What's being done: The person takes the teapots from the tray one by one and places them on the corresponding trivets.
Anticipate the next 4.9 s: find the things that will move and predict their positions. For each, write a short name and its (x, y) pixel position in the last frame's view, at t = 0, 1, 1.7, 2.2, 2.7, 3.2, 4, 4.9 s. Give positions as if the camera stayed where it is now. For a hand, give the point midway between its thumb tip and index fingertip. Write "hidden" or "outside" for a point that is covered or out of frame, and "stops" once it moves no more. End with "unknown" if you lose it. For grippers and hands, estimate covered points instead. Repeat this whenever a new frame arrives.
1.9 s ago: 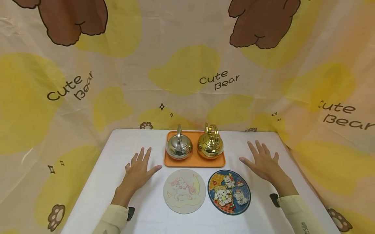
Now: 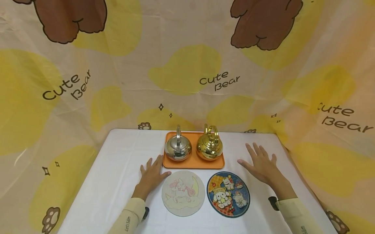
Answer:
right hand: (241, 153) (213, 144) (185, 144) (177, 143) (175, 142) (174, 142) (174, 143) (173, 147)

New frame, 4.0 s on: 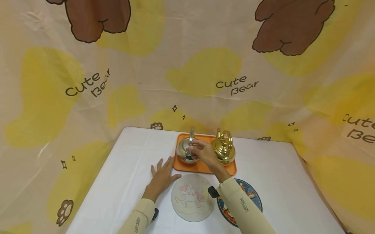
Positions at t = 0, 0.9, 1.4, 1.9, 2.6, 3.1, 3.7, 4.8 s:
silver teapot: (189, 150) (188, 154) (190, 161) (191, 170) (192, 184) (192, 190) stops
right hand: (186, 146) (186, 150) (188, 158) (189, 167) (191, 182) (191, 190) (191, 193) (211, 169)

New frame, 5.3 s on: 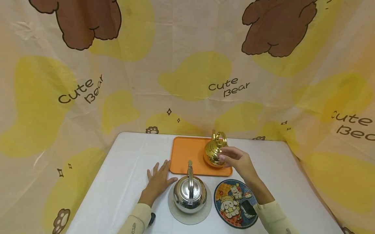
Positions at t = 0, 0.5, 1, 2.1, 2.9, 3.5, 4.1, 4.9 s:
gold teapot: (217, 151) (217, 151) (217, 151) (218, 152) (218, 152) (221, 153) (223, 156) (231, 172)
right hand: (219, 154) (226, 145) (228, 141) (220, 144) (221, 144) (222, 145) (228, 150) (237, 168)

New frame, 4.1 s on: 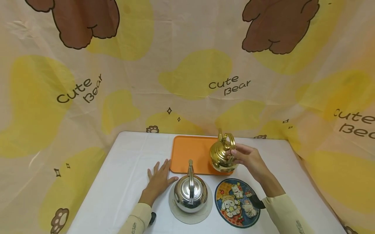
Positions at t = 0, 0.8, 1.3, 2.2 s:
gold teapot: (224, 155) (231, 171) (235, 184) (240, 194)
right hand: (229, 149) (238, 167) (243, 180) (248, 192)

